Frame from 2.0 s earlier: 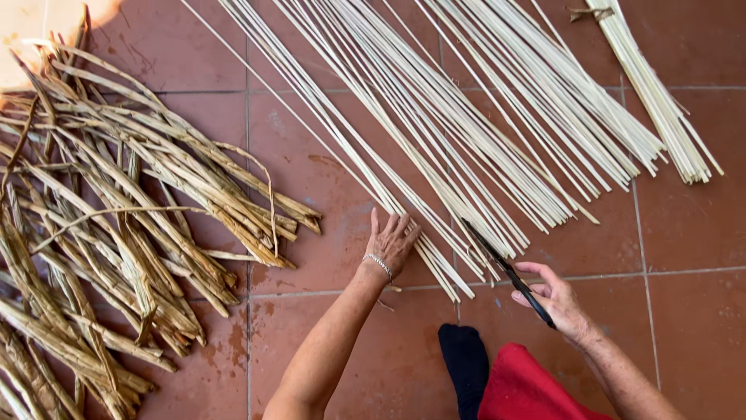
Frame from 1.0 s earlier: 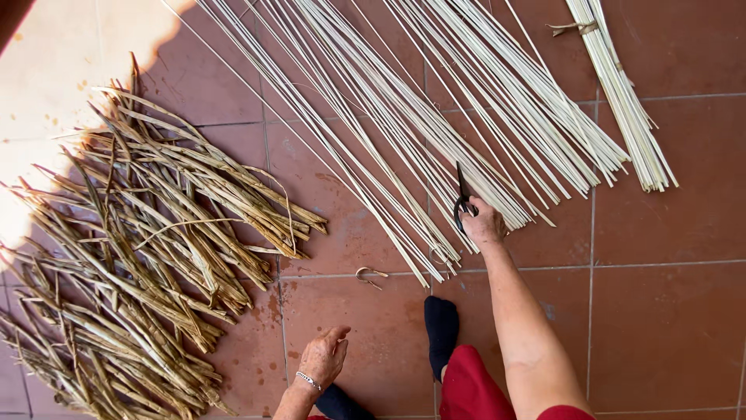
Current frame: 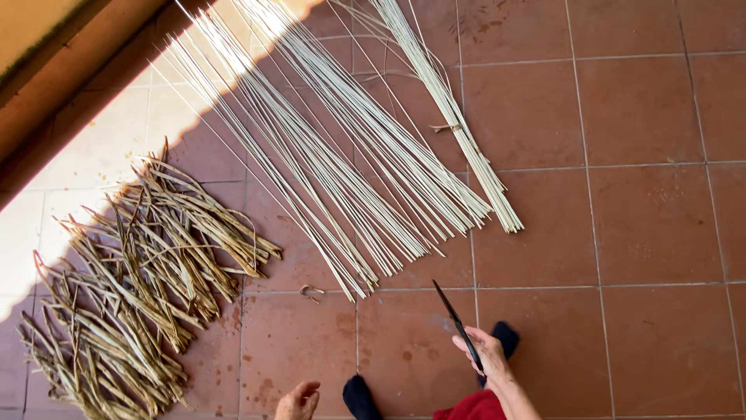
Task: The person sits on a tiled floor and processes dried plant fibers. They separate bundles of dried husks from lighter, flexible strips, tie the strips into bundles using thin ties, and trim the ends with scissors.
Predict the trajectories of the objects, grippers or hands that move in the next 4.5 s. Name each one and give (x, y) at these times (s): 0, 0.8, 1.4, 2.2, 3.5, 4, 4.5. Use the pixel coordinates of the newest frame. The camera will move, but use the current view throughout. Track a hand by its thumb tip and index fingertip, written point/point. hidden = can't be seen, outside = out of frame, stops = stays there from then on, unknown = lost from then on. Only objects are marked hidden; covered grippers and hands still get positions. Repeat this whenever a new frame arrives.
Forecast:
black scissors: (459, 327) (545, 275) (598, 231) (600, 197) (497, 141) (500, 128) (500, 101)
small bunch of dried husks: hidden hidden (514, 20) (514, 20) (514, 20) (526, 19) (520, 36)
left hand: (320, 383)/(320, 373) (467, 285)/(465, 280) (572, 222)/(575, 233) (593, 187)/(594, 189) (502, 130)/(499, 138) (505, 119)/(503, 126) (506, 91)/(502, 100)
right hand: (456, 340)/(463, 331) (550, 291)/(545, 278) (619, 255)/(631, 215) (644, 129)/(632, 102) outside outside (529, 18)/outside

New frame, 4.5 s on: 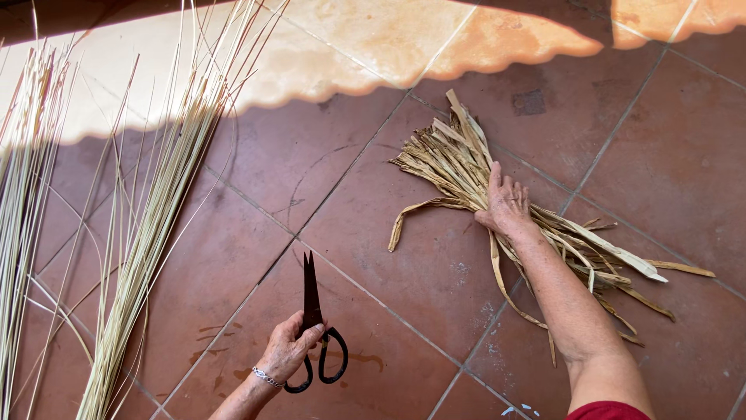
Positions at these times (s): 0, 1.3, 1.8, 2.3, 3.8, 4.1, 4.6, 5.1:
black scissors: (314, 327) (422, 329) stops
small bunch of dried husks: (504, 204) (393, 262) (319, 311) outside outside stops
thick bundle of long pale strips: (157, 222) (157, 222) (157, 222) (157, 222) (231, 352) (279, 298) (289, 269) (211, 403)
thin tied bundle of wispy pale strips: hidden hidden hidden hidden hidden hidden (233, 406) (295, 334)
left hand: (319, 325)/(323, 323) (338, 358)/(272, 298) (297, 365)/(279, 347) outside outside outside outside outside
right hand: (478, 219)/(498, 162) (351, 330)/(328, 307) (282, 376)/(248, 381) (269, 384)/(242, 377) (338, 412)/(330, 395) (334, 392)/(342, 373) (312, 347)/(316, 351) (308, 337)/(292, 349)

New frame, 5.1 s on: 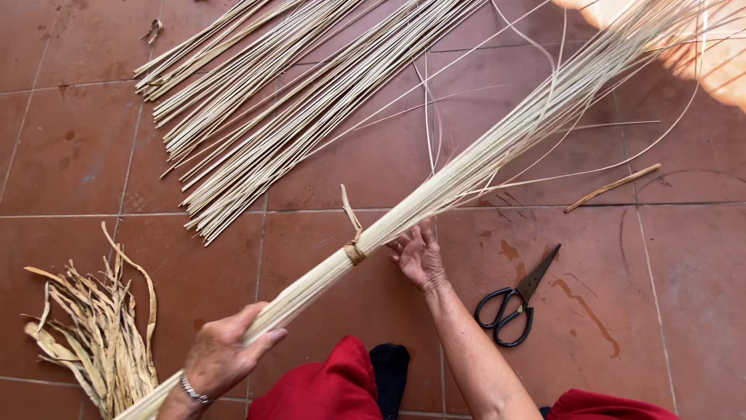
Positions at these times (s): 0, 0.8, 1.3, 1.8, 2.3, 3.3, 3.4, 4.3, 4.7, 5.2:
thick bundle of long pale strips: (431, 196) (302, 206) (348, 196) (461, 192) (354, 201) (434, 168) (452, 159) (381, 220) (375, 220) (369, 195)
thin tied bundle of wispy pale strips: (492, 215) (656, 190) outside (544, 161) (518, 186) stops
tan husk tie strip: (354, 251) (266, 217) (313, 218) (350, 244) (335, 234) (347, 258) (351, 257) (354, 233) (343, 248) (327, 246)
left hand: (282, 330)/(271, 302) (225, 288)/(210, 265) (281, 279)/(275, 265) (292, 297)/(289, 284) (300, 284)/(295, 272) (360, 240)/(345, 243) (363, 243)/(347, 244) (369, 228)/(365, 215) (347, 229)/(346, 210) (330, 247)/(336, 228)
right hand: (430, 220)/(398, 217) (659, 129)/(657, 122) outside (497, 189)/(485, 193) (399, 226)/(393, 227) (362, 245)/(361, 242) (362, 246)/(361, 242) (374, 231)/(370, 223) (374, 228)/(370, 230) (338, 239)/(346, 239)

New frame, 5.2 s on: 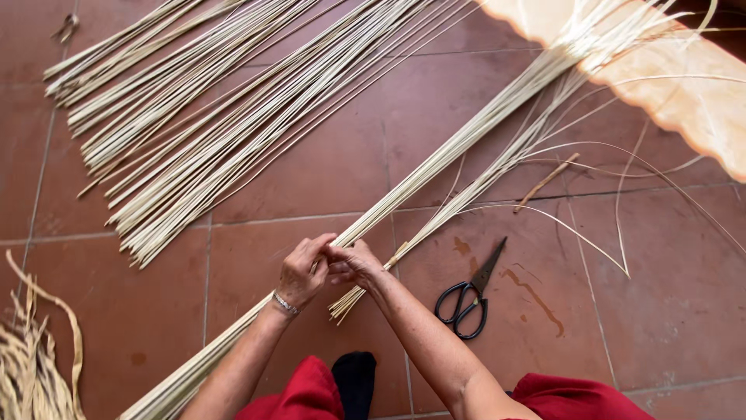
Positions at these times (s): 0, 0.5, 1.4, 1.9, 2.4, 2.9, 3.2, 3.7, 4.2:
thick bundle of long pale strips: (402, 192) (398, 186) (378, 208) (363, 221) (376, 215) (388, 210) (387, 186) (395, 214) (370, 226)
tan husk tie strip: (328, 253) (320, 251) (318, 253) (316, 257) (314, 258) (317, 266) (313, 251) stops
left hand: (323, 256)/(333, 235) (308, 277)/(293, 257) (302, 280)/(290, 268) (309, 283)/(297, 273) (305, 284)/(293, 275) (301, 288)/(299, 296) (297, 274)/(300, 276) (279, 223)/(275, 222) (275, 241)/(266, 228)
right hand: (324, 248)/(329, 248) (326, 255)/(330, 239) (339, 240)/(330, 248) (332, 265)/(336, 263) (324, 259)/(326, 268) (358, 232)/(353, 231) (354, 220)/(354, 219) (388, 231)/(388, 231) (387, 240)/(391, 242)

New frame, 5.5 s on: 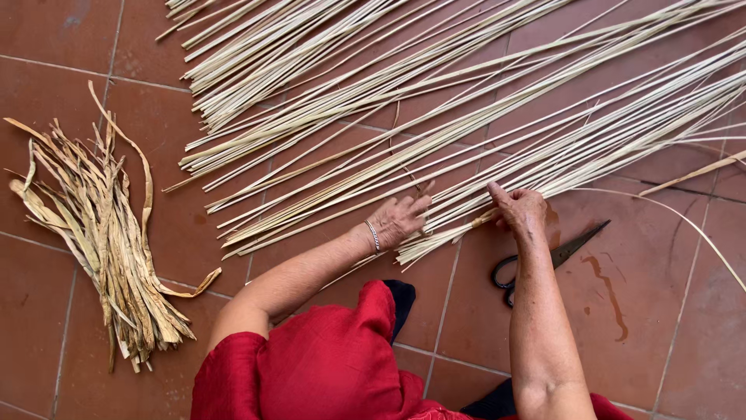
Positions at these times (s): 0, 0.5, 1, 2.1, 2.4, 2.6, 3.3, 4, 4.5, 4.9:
thick bundle of long pale strips: (501, 169) (485, 181) (483, 181) (491, 171) (526, 136) stops
thin tied bundle of wispy pale strips: (577, 177) (577, 177) (577, 177) (577, 177) (560, 169) (547, 162) (564, 125) (555, 150) (578, 113) (618, 176)
tan husk tie strip: (408, 175) (403, 189) (398, 143) (745, 336) outside stops
short single husk piece: (694, 174) (694, 174) (694, 174) (694, 174) (694, 174) (694, 174) (660, 134) (673, 132) stops
left hand: (410, 227)/(416, 224) (459, 273)/(456, 266) (336, 185)/(344, 179) (403, 203)/(400, 196) (409, 233)/(405, 218) (421, 234)/(416, 222) (433, 210)/(439, 207) (421, 184)/(419, 188) (394, 181)/(402, 183) (393, 223)/(402, 221)
right hand: (491, 187)/(499, 208) (474, 192)/(489, 205) (474, 185)/(489, 200) unknown

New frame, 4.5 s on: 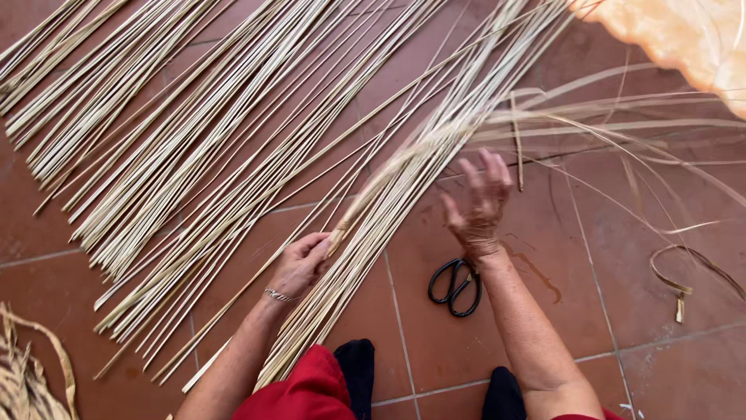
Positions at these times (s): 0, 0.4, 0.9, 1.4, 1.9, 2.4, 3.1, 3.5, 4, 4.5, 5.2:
thick bundle of long pale strips: (414, 169) (414, 169) (414, 169) (414, 169) (414, 169) (414, 169) (414, 169) (348, 214) (323, 221) (319, 215) (322, 200)
thin tied bundle of wispy pale strips: (449, 134) (503, 171) (553, 152) (528, 181) (468, 175) (483, 221) (436, 237) stops
left hand: (328, 243)/(336, 241) (342, 281)/(351, 275) (347, 290)/(358, 285) (318, 312)/(326, 311) (297, 304)/(296, 301) (268, 348)/(263, 342) (281, 329)/(274, 319) (298, 303)/(291, 295) (292, 277)/(291, 266) (214, 220)/(208, 204) (266, 232)/(262, 232)
right hand: (448, 191)/(469, 164) (471, 171)/(459, 165) outside (626, 81)/(616, 89) (476, 137)/(482, 132) (376, 182)/(387, 175) (385, 260)/(357, 244) (379, 272)/(363, 261) (382, 276)/(376, 268) (386, 286)/(376, 250) (387, 288)/(375, 250)

